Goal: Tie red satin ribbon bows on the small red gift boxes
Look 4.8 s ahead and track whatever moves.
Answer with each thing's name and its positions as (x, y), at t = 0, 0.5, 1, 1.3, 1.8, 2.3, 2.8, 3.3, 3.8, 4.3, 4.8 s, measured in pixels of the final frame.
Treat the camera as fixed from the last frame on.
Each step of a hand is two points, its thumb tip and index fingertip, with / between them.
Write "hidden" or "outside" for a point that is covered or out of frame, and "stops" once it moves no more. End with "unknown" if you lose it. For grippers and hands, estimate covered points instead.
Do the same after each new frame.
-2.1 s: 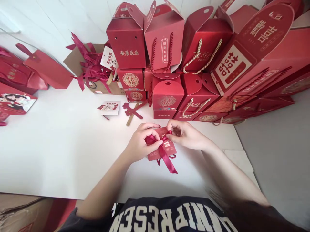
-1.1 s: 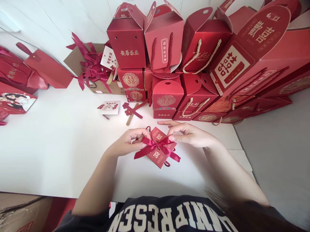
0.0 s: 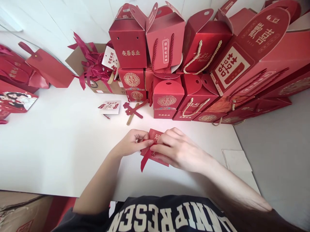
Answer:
red satin ribbon bow: (151, 146) (155, 146) (155, 146) (154, 142) (155, 142) (156, 143) (155, 147) (158, 138) (157, 144) stops
left hand: (154, 142)/(143, 147) (155, 145)/(140, 145) (156, 146)/(141, 145) (152, 140)/(137, 143) (154, 144)/(150, 138) (154, 144)/(154, 143) (142, 140)/(135, 148) (146, 138)/(144, 146) (144, 140)/(142, 147) (144, 147)/(140, 150) (143, 150)/(135, 153)
right hand: (157, 155)/(154, 152) (159, 161)/(161, 162) (160, 169)/(163, 172) (170, 193)/(173, 192) (161, 137)/(161, 138) (163, 140)/(164, 141) (163, 138)/(165, 146) (162, 135)/(163, 141) (176, 154)/(167, 147) (171, 142)/(171, 147) (170, 142)/(174, 146)

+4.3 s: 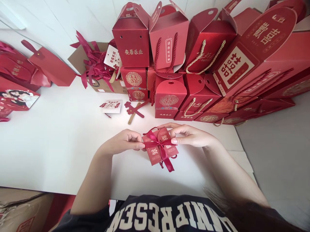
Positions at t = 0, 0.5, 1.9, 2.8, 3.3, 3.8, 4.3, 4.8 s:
small red gift box with gold characters: (160, 146) (160, 147) (159, 142) (138, 121) (68, 108) outside (5, 92) (5, 92)
red satin ribbon bow: (159, 144) (159, 145) (159, 140) (138, 124) (64, 104) outside outside outside
red gift box with rounded flaps and cord handles: (259, 64) (259, 64) (259, 64) (259, 64) (259, 64) (259, 64) (259, 64) (264, 58)
left hand: (145, 146)/(141, 149) (145, 149)/(137, 152) (160, 154)/(148, 120) (137, 134)/(124, 111) unknown
right hand: (172, 142)/(172, 146) (172, 141)/(176, 145) (176, 136)/(173, 137) (167, 122)/(167, 127) (167, 124)/(167, 128) (166, 124)/(167, 128) (166, 123)/(166, 127) (235, 78)/(307, 46)

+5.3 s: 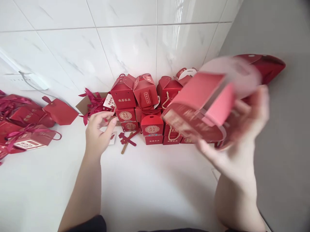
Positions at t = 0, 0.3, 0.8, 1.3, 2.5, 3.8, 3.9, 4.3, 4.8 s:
red gift box with rounded flaps and cord handles: (208, 106) (140, 161) (148, 160) (148, 166) (140, 160) (147, 171) stops
white card with red print: (112, 138) (112, 138) (112, 138) (112, 138) (112, 138) (112, 138) (112, 138) (109, 140) (106, 132)
left hand: (115, 120)/(114, 114) (124, 145)/(126, 146) (140, 166)/(147, 163) (138, 175)/(141, 164) unknown
right hand: (192, 138)/(263, 91) (154, 177)/(147, 137) (152, 159)/(150, 161) (157, 162)/(161, 161) (146, 188)/(140, 172) (144, 173)/(146, 171) (145, 170)/(149, 170) stops

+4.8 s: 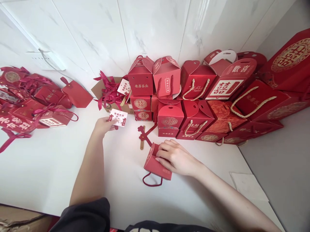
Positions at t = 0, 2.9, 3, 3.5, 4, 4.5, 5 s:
red gift box with rounded flaps and cord handles: (158, 162) (156, 161) (156, 161) (156, 161) (156, 156) (160, 148) (160, 148)
white card with red print: (118, 117) (116, 82) (116, 82) (112, 87) stops
long red satin ribbon: hidden hidden hidden (103, 92) (97, 100) (148, 144) (165, 150)
left hand: (121, 121)/(118, 121) (111, 89)/(107, 84) (111, 90)/(108, 90) (101, 89)/(99, 87) (99, 81)/(92, 79) (142, 130)/(148, 133) (163, 150)/(160, 157)
right hand: (158, 159)/(161, 160) (157, 158)/(160, 159) (157, 158)/(160, 159) (157, 159)/(158, 160) (157, 151)/(159, 151) (148, 153)/(149, 144) (168, 151)/(170, 156)

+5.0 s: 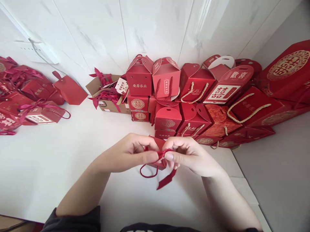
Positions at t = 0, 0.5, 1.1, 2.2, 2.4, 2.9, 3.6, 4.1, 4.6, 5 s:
long red satin ribbon: (162, 155) (164, 154) (160, 151) (163, 159) (161, 161) (161, 158) (158, 154) (163, 150) (159, 138) (163, 151)
left hand: (160, 154)/(157, 161) (156, 154)/(154, 160) (156, 163)/(163, 152) (158, 168)/(159, 172) (147, 168)/(156, 176) (150, 161)/(157, 162) (150, 159)/(151, 161) (154, 161)/(148, 169) (157, 143)/(164, 133) (158, 162)/(151, 173)
right hand: (166, 156)/(167, 161) (171, 142)/(170, 156) (166, 148)/(168, 158) (162, 153)/(167, 163) (165, 151)/(169, 161) (165, 153)/(172, 161) (172, 158)/(165, 153) (178, 140)/(167, 132) (166, 168)/(156, 172) (175, 147)/(158, 150)

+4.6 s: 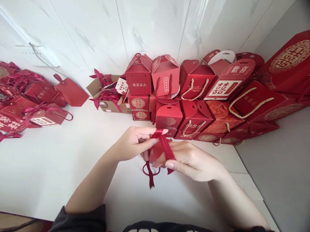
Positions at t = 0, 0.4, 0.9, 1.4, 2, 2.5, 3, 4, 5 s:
long red satin ribbon: (160, 136) (164, 149) (166, 141) (171, 146) (171, 154) (168, 145) (176, 149) (179, 145) (171, 149)
left hand: (158, 141)/(165, 131) (160, 160)/(153, 170) (163, 148)/(166, 156) (160, 153)/(162, 167) (160, 159)/(153, 170) (147, 149)/(150, 157) (150, 148)/(153, 162) (173, 151)/(166, 157) (165, 146)/(162, 152)
right hand: (168, 166)/(158, 170) (176, 145)/(159, 148) (178, 142)/(162, 138) (182, 146)/(168, 143) (176, 139)/(165, 139) (223, 133)/(210, 124) (225, 141)/(218, 133) (188, 149)/(196, 161) (178, 150)/(185, 162)

